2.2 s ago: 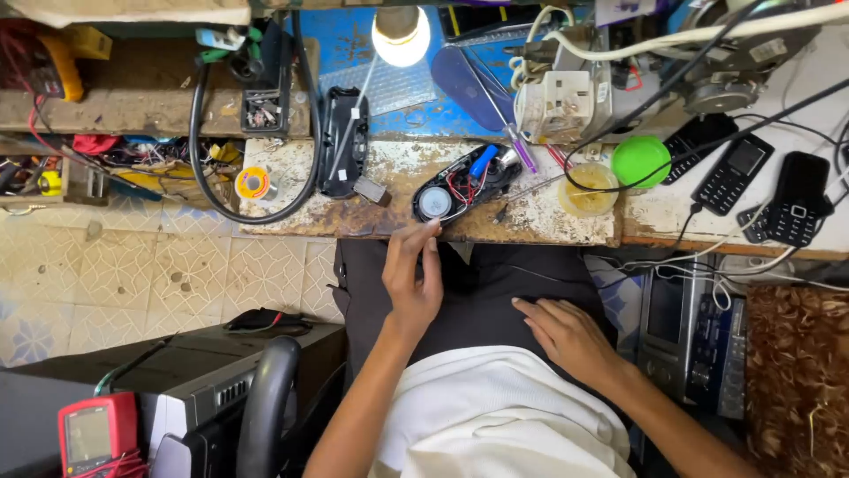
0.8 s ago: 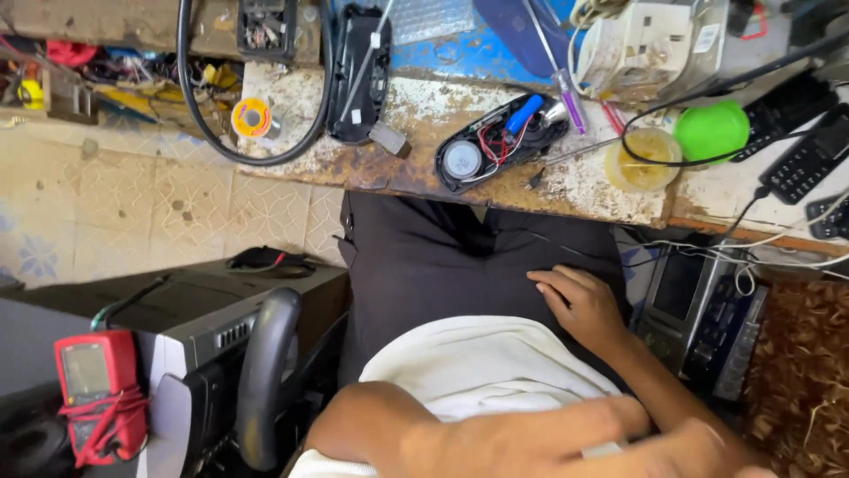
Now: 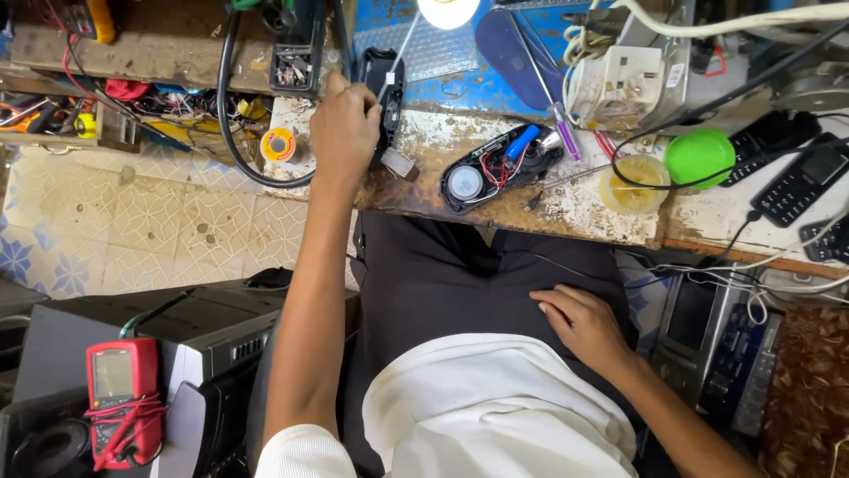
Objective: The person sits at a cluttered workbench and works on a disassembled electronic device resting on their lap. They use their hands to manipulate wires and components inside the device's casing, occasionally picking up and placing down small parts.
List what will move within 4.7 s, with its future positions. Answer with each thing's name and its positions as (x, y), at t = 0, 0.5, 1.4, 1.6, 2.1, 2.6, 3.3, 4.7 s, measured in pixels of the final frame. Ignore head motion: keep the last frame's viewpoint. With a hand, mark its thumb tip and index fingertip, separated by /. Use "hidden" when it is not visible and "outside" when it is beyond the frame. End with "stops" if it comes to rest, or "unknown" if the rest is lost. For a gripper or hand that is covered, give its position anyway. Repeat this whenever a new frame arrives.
black oval speaker cover: (379, 104) (379, 104) (387, 51) (398, 51) (452, 185) (497, 284) (497, 332) (440, 354)
thin translucent glue stick: (391, 76) (451, 69) (485, 77) stops
left hand: (376, 108)/(372, 106) (438, 80)/(437, 75) (400, 84)/(401, 61) (406, 89)/(412, 68) (415, 169)/(428, 146) (484, 261)/(501, 240) (511, 303)/(525, 294) (437, 331)/(442, 332)
right hand: (544, 305)/(531, 294) (545, 305)/(533, 296) (547, 302)/(533, 296) (547, 303)/(532, 296) (546, 302)/(532, 296) (554, 305)/(575, 267) (532, 326)/(523, 293) (538, 212)/(543, 200)

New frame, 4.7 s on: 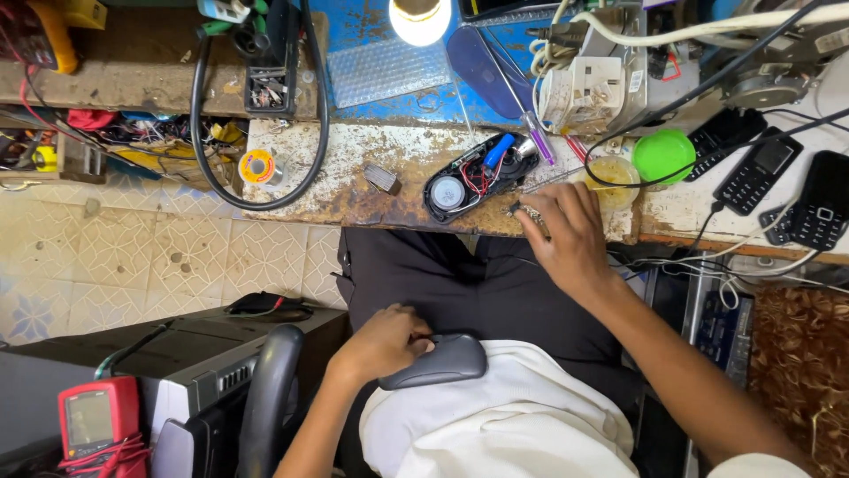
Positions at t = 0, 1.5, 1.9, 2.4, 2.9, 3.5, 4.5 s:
open black speaker body with blue battery and wires: (479, 175) (472, 170) (468, 170) (460, 167) (460, 172) (462, 173) (460, 179)
left hand: (429, 340)/(433, 340) (459, 219)/(416, 159) (453, 220)/(413, 162) (451, 219)/(410, 163) (449, 214)/(424, 174) stops
right hand: (519, 213)/(523, 202) (502, 178)/(499, 171) (501, 176)/(493, 169) (490, 169)/(479, 151) (529, 183)/(508, 165) (473, 209)/(462, 209) (435, 157)/(436, 152)

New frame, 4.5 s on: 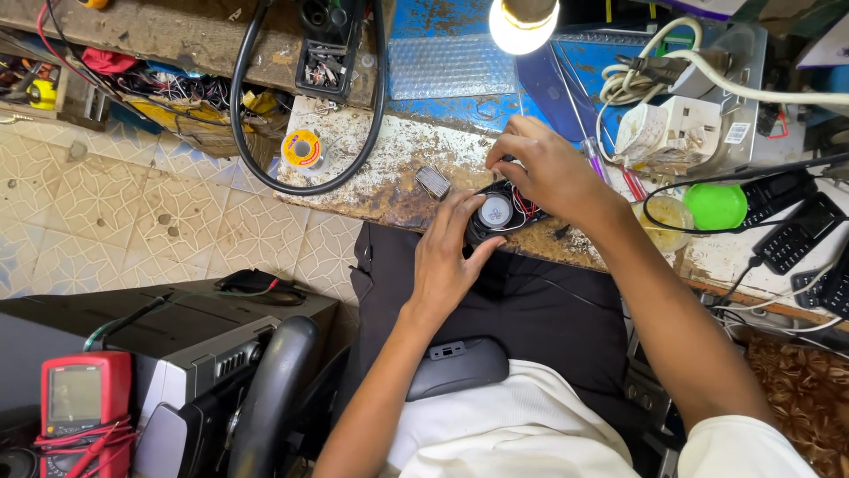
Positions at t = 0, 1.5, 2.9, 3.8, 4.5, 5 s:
thin black strap: hidden (489, 163) (496, 140) (491, 136) (463, 131) (460, 131)
left hand: (505, 239)/(485, 194) (496, 243)/(496, 193) (479, 188)/(477, 187) (477, 185)/(476, 181) (462, 190)/(466, 183) (468, 189)/(468, 185)
right hand: (495, 172)/(499, 167) (498, 192)/(493, 178) (522, 201)/(514, 195) (525, 196)/(513, 191) stops

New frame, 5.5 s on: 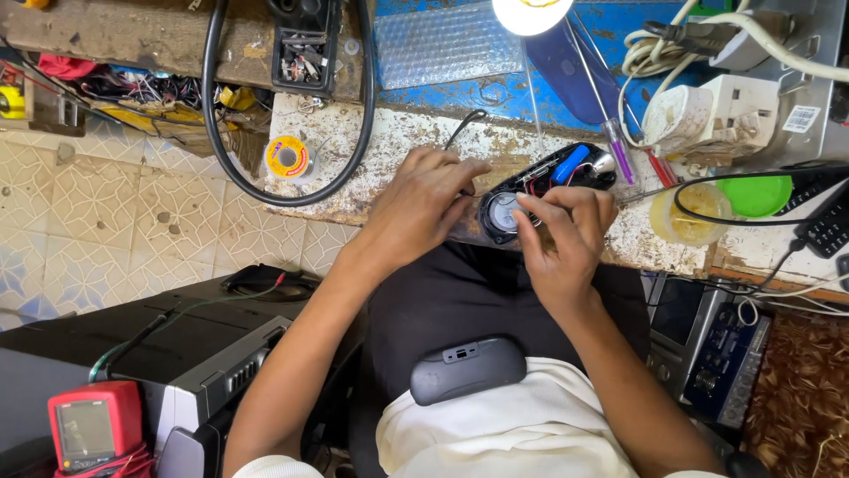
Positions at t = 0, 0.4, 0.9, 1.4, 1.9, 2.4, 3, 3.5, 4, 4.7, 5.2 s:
left hand: (468, 199)/(487, 170) (474, 197)/(488, 137) (472, 195)/(487, 133) (472, 202)/(476, 188) (471, 195)/(472, 187) (460, 192)/(462, 191) (485, 202)/(492, 193) (491, 195)/(481, 194) (489, 193)/(477, 194) stops
right hand: (518, 204)/(517, 195) (493, 196)/(496, 196) (497, 194)/(501, 194) (503, 192)/(507, 193) (496, 191)/(497, 192) (526, 210)/(526, 190) (517, 198)/(516, 187) (526, 187)/(531, 186) (537, 192)/(506, 191) (528, 188)/(524, 185) (528, 197)/(521, 200)

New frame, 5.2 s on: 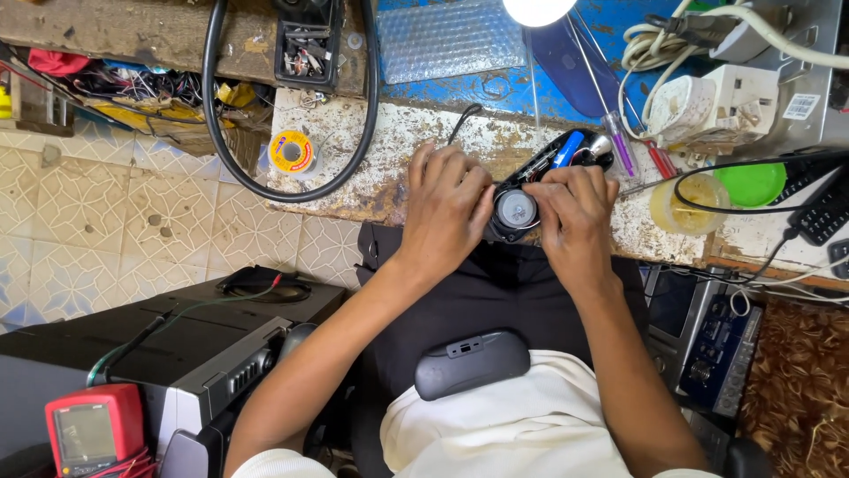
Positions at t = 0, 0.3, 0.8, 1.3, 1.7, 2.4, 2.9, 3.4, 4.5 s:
thin black strap: (459, 125) (460, 127) (462, 126) (466, 127) (469, 128) (472, 128) (472, 126) (472, 129) (472, 156)
left hand: (490, 189)/(485, 188) (496, 189)/(490, 183) (493, 193)/(491, 188) (490, 194)/(485, 190) (486, 195)/(481, 191) (488, 195)/(481, 192) (487, 194)/(481, 192) (488, 196)/(483, 194) (489, 216)/(499, 198)
right hand: (534, 190)/(527, 193) (533, 191)/(529, 193) (533, 192)/(528, 193) (532, 192)/(526, 194) (532, 191)/(526, 194) (544, 197)/(530, 188) (551, 209)/(534, 198) (533, 205)/(509, 191) (530, 202)/(505, 195)

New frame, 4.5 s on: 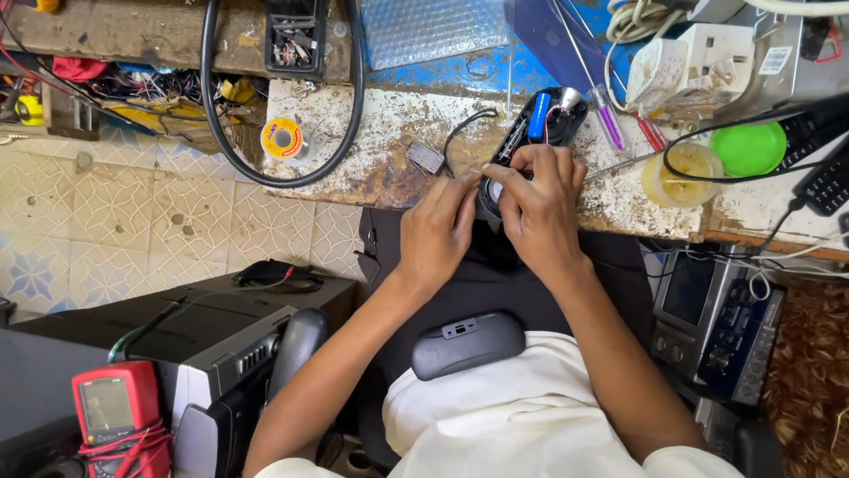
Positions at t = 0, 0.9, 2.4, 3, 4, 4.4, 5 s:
thin black strap: (454, 133) (442, 143) (439, 146) (441, 146) (445, 153) (452, 153) (452, 152)
left hand: (474, 192)/(482, 174) (468, 191)/(473, 190) (467, 193)/(471, 190) (472, 199)/(473, 193) (484, 207)/(486, 195) (489, 209)/(480, 195) (486, 210)/(487, 195)
right hand: (513, 177)/(487, 170) (513, 174)/(486, 171) (526, 182)/(497, 188) (513, 184)/(479, 189) (519, 181)/(491, 192) (497, 182)/(498, 193) (515, 177)/(498, 184)

